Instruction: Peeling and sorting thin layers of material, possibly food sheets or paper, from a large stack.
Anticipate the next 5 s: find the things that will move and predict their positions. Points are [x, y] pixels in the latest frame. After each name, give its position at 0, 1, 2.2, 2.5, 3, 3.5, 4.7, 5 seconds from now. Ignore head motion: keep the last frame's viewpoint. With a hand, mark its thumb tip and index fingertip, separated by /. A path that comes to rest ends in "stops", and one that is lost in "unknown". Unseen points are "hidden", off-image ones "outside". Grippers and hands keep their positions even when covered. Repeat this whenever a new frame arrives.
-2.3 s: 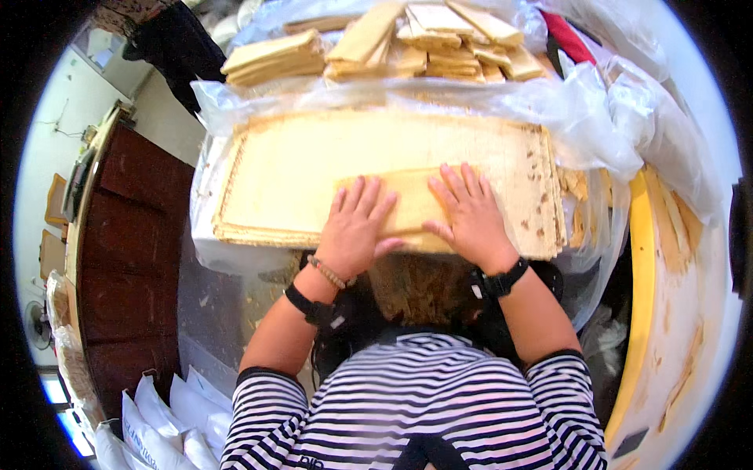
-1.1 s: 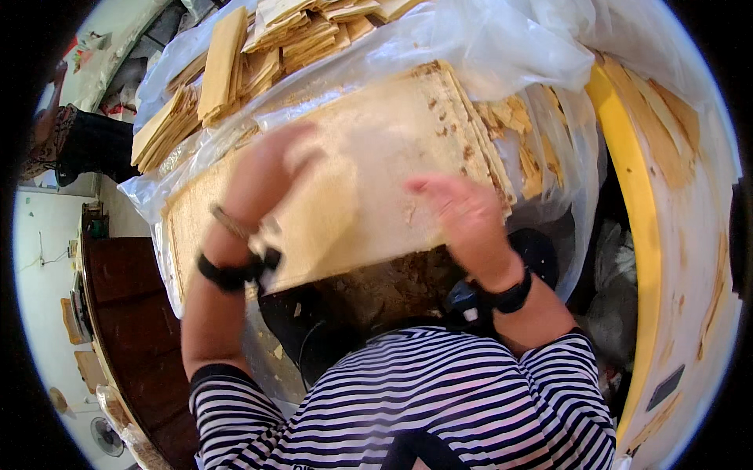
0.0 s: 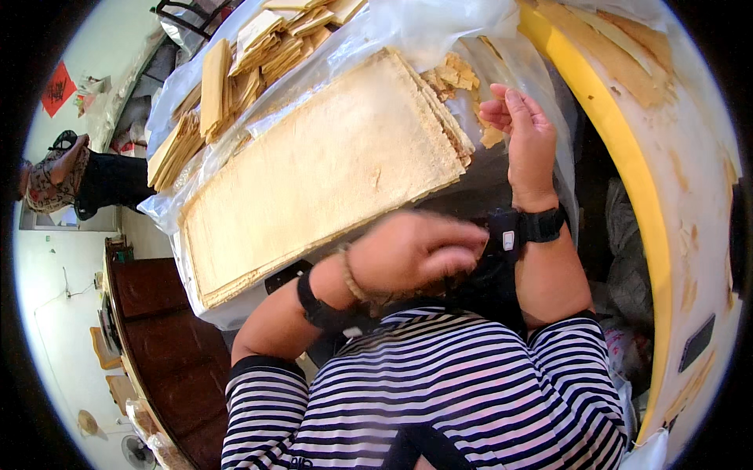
large thin yellow sheet: [324, 176] [324, 176] [314, 168] [314, 168] [309, 168] [304, 168] [304, 137] [292, 148]
left hand: [463, 268]/[476, 235] [424, 188]/[419, 164] [393, 175]/[393, 161] [389, 173]/[390, 160] [375, 169]/[376, 159] [378, 159]/[378, 151] [323, 130]/[321, 125] [320, 143]/[316, 132]
right hand: [511, 90]/[493, 88] [492, 94]/[474, 95] [404, 193]/[415, 192] [395, 202]/[401, 197] [406, 206]/[412, 194] [406, 184]/[417, 174] [381, 132]/[389, 112] [378, 122]/[382, 108]

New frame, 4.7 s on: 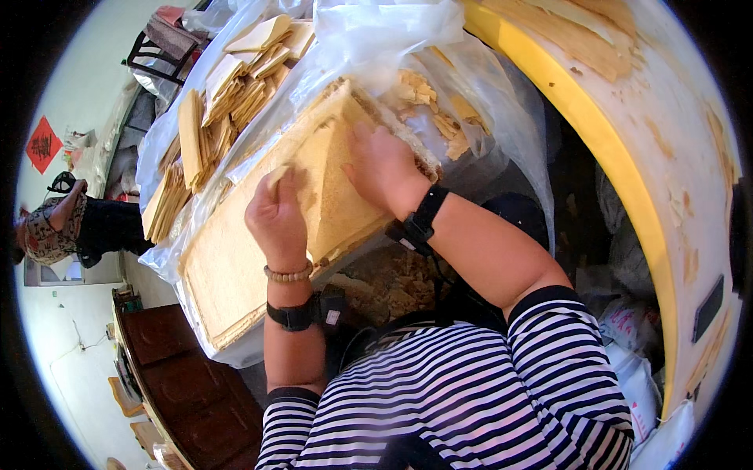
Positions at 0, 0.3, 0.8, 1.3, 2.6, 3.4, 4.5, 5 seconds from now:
large thin yellow sheet: [282, 176] [273, 188] [265, 191] [258, 200] [256, 253] [246, 253] [228, 274] [229, 265]
left hand: [292, 173]/[290, 168] [291, 186]/[287, 175] [297, 207]/[298, 183] [267, 214]/[259, 201] [337, 281]/[328, 266] [338, 271]/[325, 254] [229, 333]/[218, 324] [228, 327]/[223, 318]
right hand: [351, 162]/[356, 140] [346, 153]/[348, 138] [336, 132]/[329, 116] [328, 145]/[336, 130] [334, 199]/[336, 209] [329, 198]/[333, 210] [232, 317]/[224, 305] [225, 302]/[225, 296]

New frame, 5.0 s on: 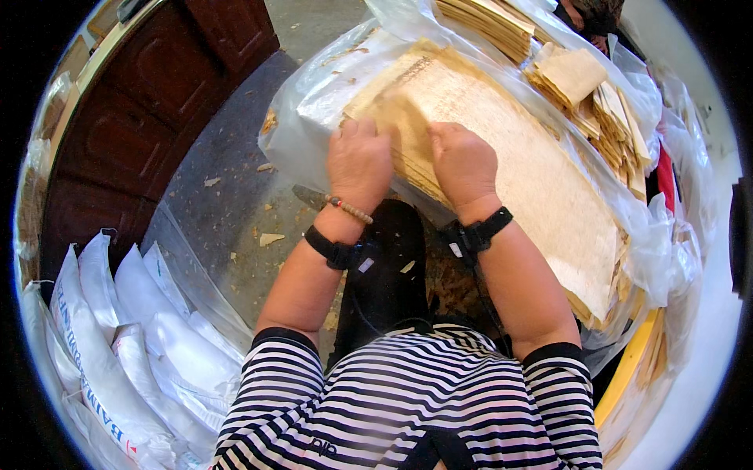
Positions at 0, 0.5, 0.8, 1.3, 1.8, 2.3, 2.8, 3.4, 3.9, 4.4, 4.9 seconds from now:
large thin yellow sheet: [518, 164] [533, 171] [548, 183] [538, 180] [538, 172] [556, 163] [560, 189] [600, 236] [603, 250] [593, 229] [606, 230]
left hand: [382, 142]/[390, 129] [427, 106]/[424, 111] [429, 95]/[422, 95] [432, 98]/[434, 87] [460, 139]/[468, 125] [470, 165]/[481, 141] [498, 157]/[500, 141] [506, 173]/[512, 149] [499, 166]/[507, 143] [545, 231]/[555, 209] [557, 227]/[566, 205]
right hand: [432, 138]/[434, 134] [458, 121]/[457, 118] [462, 122]/[462, 121] [495, 126]/[488, 143] [498, 150]/[493, 165] [551, 179]/[548, 172] [573, 200]/[562, 197] [650, 292]/[655, 284] [662, 323]/[657, 310] [683, 260]/[674, 258] [699, 256]/[695, 250]

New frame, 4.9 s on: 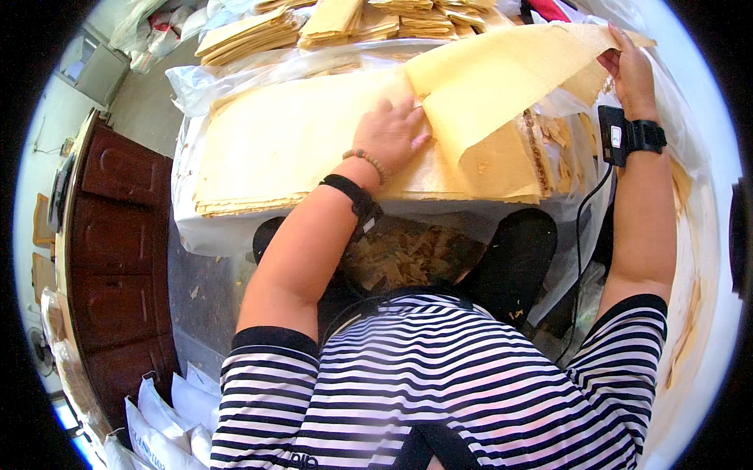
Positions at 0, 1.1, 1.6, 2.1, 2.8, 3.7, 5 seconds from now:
large thin yellow sheet: [488, 94] [502, 94] [548, 96] [611, 138] [380, 143] [404, 151] [397, 147]
left hand: [424, 136]/[419, 110] [410, 97]/[404, 99] [417, 105]/[416, 93] [409, 103]/[410, 93] [248, 204]/[266, 184] [261, 186]/[263, 200] [223, 168]/[222, 170]
right hand: [611, 28]/[604, 28] [635, 28]/[626, 19] unknown

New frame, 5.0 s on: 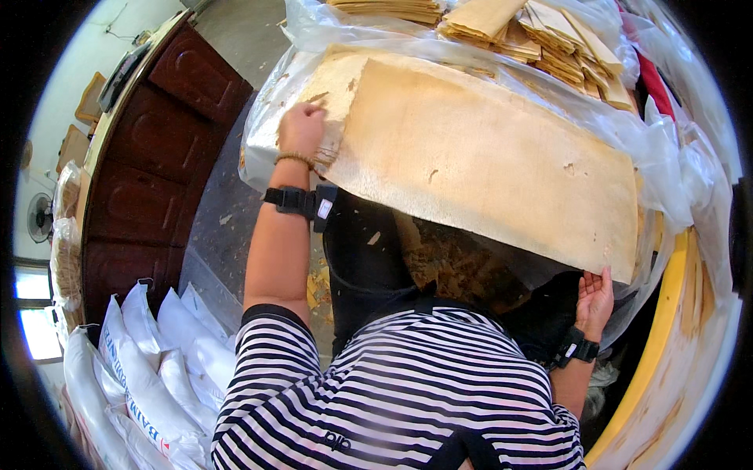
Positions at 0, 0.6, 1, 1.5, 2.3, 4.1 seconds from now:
large thin yellow sheet: [488, 164] [493, 168] [524, 182] [500, 164] [491, 151] [491, 151]
small torn pale sheet scrap: hidden hidden hidden hidden [704, 285] [693, 265]
left hand: [322, 111]/[318, 113] [309, 85]/[299, 79] [415, 200]/[434, 185] [362, 166]/[381, 153] [351, 162]/[369, 142] [346, 164]/[363, 138]
right hand: [608, 266]/[601, 263] [603, 268]/[593, 265] [614, 261]/[614, 258] [614, 254]/[613, 241] [678, 314]/[684, 306] [690, 295]/[696, 283]

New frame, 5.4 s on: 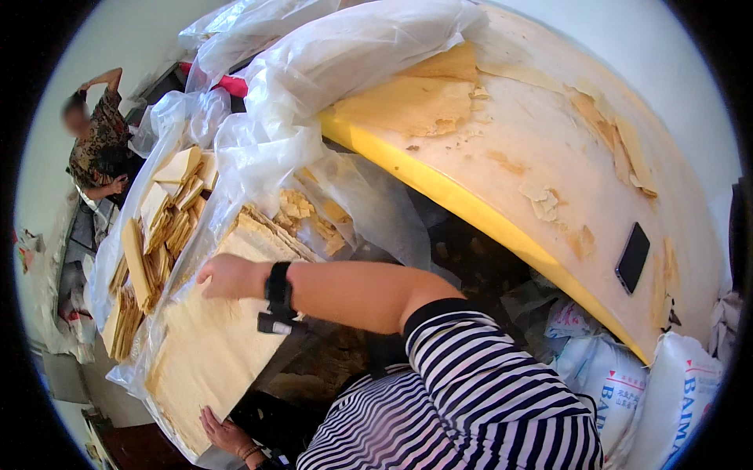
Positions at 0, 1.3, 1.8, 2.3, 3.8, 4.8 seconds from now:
small torn pale sheet scrap: [191, 311] [222, 359] [222, 359] [222, 359] [222, 359] [240, 373]
long torn yellow sheet strip: [520, 74] [523, 77] [486, 56] hidden [198, 352] [201, 350]
left hand: [217, 421]/[204, 405] [217, 428]/[201, 417] [220, 432]/[206, 421] [225, 420]/[207, 404] [227, 390]/[212, 381] [249, 394]/[229, 380]
right hand: [208, 287]/[201, 277] [490, 81]/[493, 76] [505, 37]/[505, 36] unknown

